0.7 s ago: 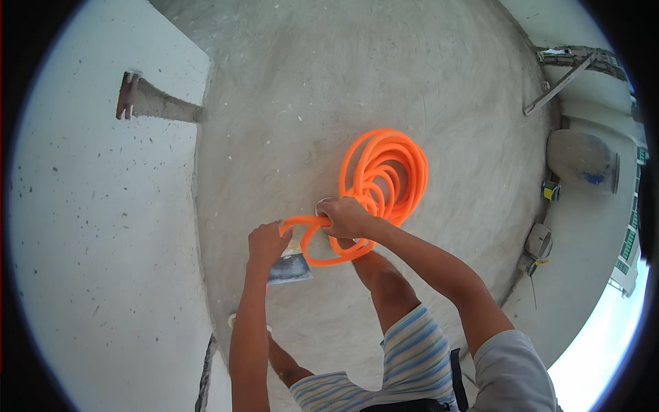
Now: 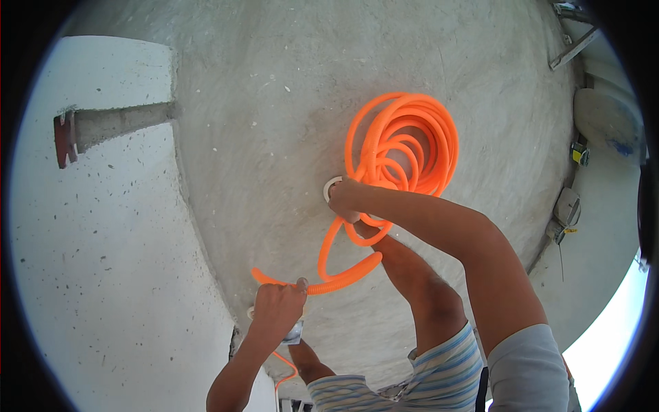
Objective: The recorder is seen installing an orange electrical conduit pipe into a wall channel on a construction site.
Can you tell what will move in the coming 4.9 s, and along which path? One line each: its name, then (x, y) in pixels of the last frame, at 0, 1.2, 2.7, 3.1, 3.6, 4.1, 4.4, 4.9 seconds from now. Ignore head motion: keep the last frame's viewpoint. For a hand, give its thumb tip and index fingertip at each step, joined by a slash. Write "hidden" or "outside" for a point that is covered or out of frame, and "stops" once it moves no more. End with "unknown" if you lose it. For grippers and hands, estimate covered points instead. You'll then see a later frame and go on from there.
coiled orange corrugated conduit: (402, 152) (352, 188) (357, 167) (353, 160) (353, 151) (357, 152) (363, 156) (398, 213)
wide metal putty knife: (291, 330) (263, 360) (269, 369) (270, 368) (274, 357) (276, 342) (261, 345) (236, 327)
left hand: (295, 291)/(296, 283) (256, 343)/(259, 337) (253, 346)/(250, 339) (248, 354)/(248, 347) (254, 347)/(251, 337) (253, 332)/(250, 323) (248, 336)/(244, 326) (211, 306)/(205, 299)
right hand: (355, 213)/(346, 205) (326, 287)/(312, 281) (356, 221)/(358, 219) (373, 190)/(376, 192) (363, 199)/(362, 196) (404, 183)/(393, 167) (417, 193)/(398, 170) (430, 242)/(429, 233)

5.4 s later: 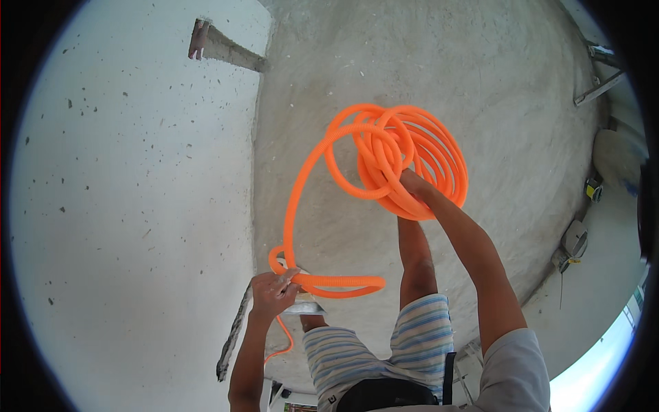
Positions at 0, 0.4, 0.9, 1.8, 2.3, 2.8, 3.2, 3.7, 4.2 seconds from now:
coiled orange corrugated conduit: (404, 161) (344, 126) (399, 196) (498, 323) (518, 301) (544, 219) (502, 280) (482, 229) (576, 42)
wide metal putty knife: (301, 307) (279, 332) (253, 332) (300, 299) (306, 342) (301, 338) (326, 318) (351, 295) (372, 275)
left hand: (294, 278)/(295, 268) (276, 315)/(272, 308) (246, 304)/(239, 295) (321, 261)/(310, 245) (348, 319)/(351, 303) (335, 312)/(339, 296) (349, 266)/(347, 257) (371, 231)/(370, 227) (409, 252)/(405, 243)
right hand: (384, 173)/(382, 170) (368, 138)/(367, 137) (426, 157)/(418, 151) (505, 303)/(494, 294) (522, 281)/(508, 275) (528, 262)/(537, 245) (505, 305)/(502, 292) (545, 278)/(529, 269) unknown

